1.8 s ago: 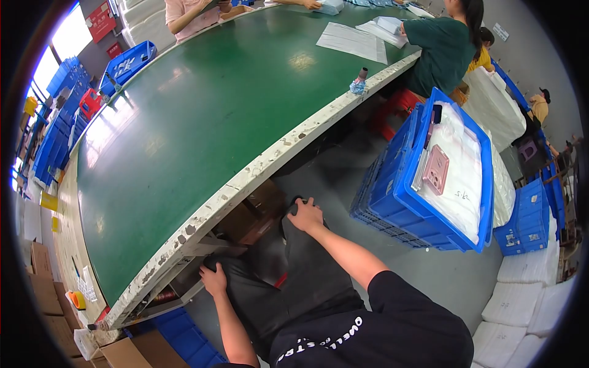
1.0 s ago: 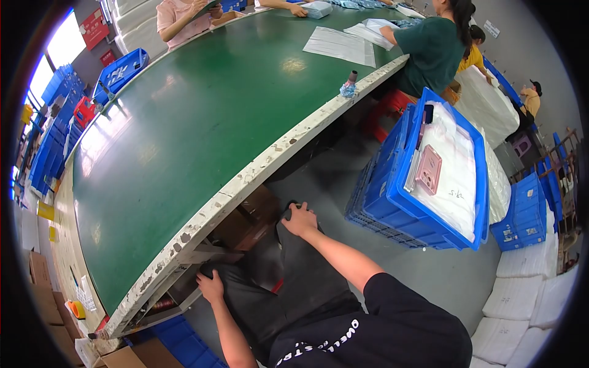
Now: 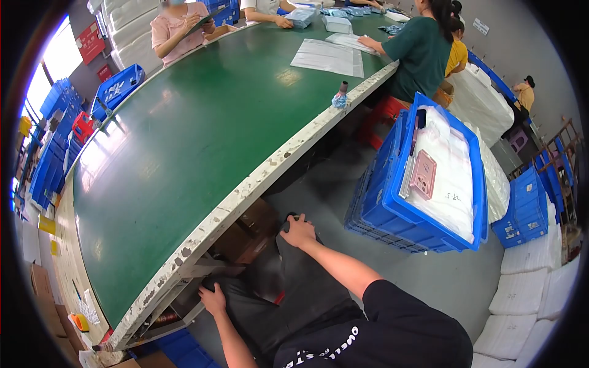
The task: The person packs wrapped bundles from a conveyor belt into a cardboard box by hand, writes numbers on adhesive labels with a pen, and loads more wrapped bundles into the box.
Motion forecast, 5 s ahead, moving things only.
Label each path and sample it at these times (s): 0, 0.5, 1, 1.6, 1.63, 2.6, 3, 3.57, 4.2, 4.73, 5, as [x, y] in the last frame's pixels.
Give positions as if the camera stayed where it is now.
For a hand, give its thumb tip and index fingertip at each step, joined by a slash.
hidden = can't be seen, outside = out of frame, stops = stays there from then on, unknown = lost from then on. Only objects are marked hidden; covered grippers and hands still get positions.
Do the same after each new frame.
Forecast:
left hand: [216, 285]/[198, 284] [216, 285]/[198, 284] [226, 291]/[208, 281] [236, 316]/[238, 299] [236, 316]/[237, 300] [230, 315]/[232, 300] stops

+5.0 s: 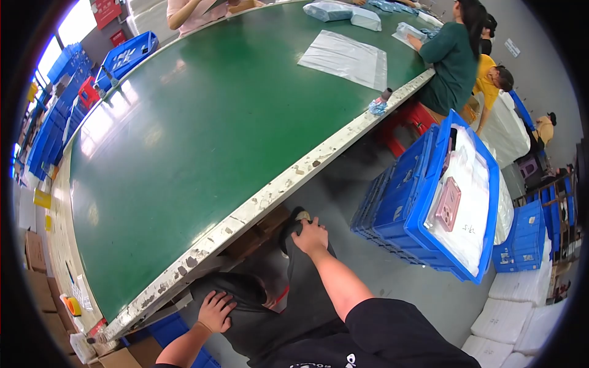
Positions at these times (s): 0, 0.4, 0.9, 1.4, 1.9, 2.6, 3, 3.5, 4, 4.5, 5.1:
left hand: [230, 320]/[235, 306] [230, 320]/[234, 305] [225, 331]/[209, 312] unknown
right hand: [296, 234]/[305, 222] [297, 233]/[307, 221] [343, 255]/[359, 211] unknown

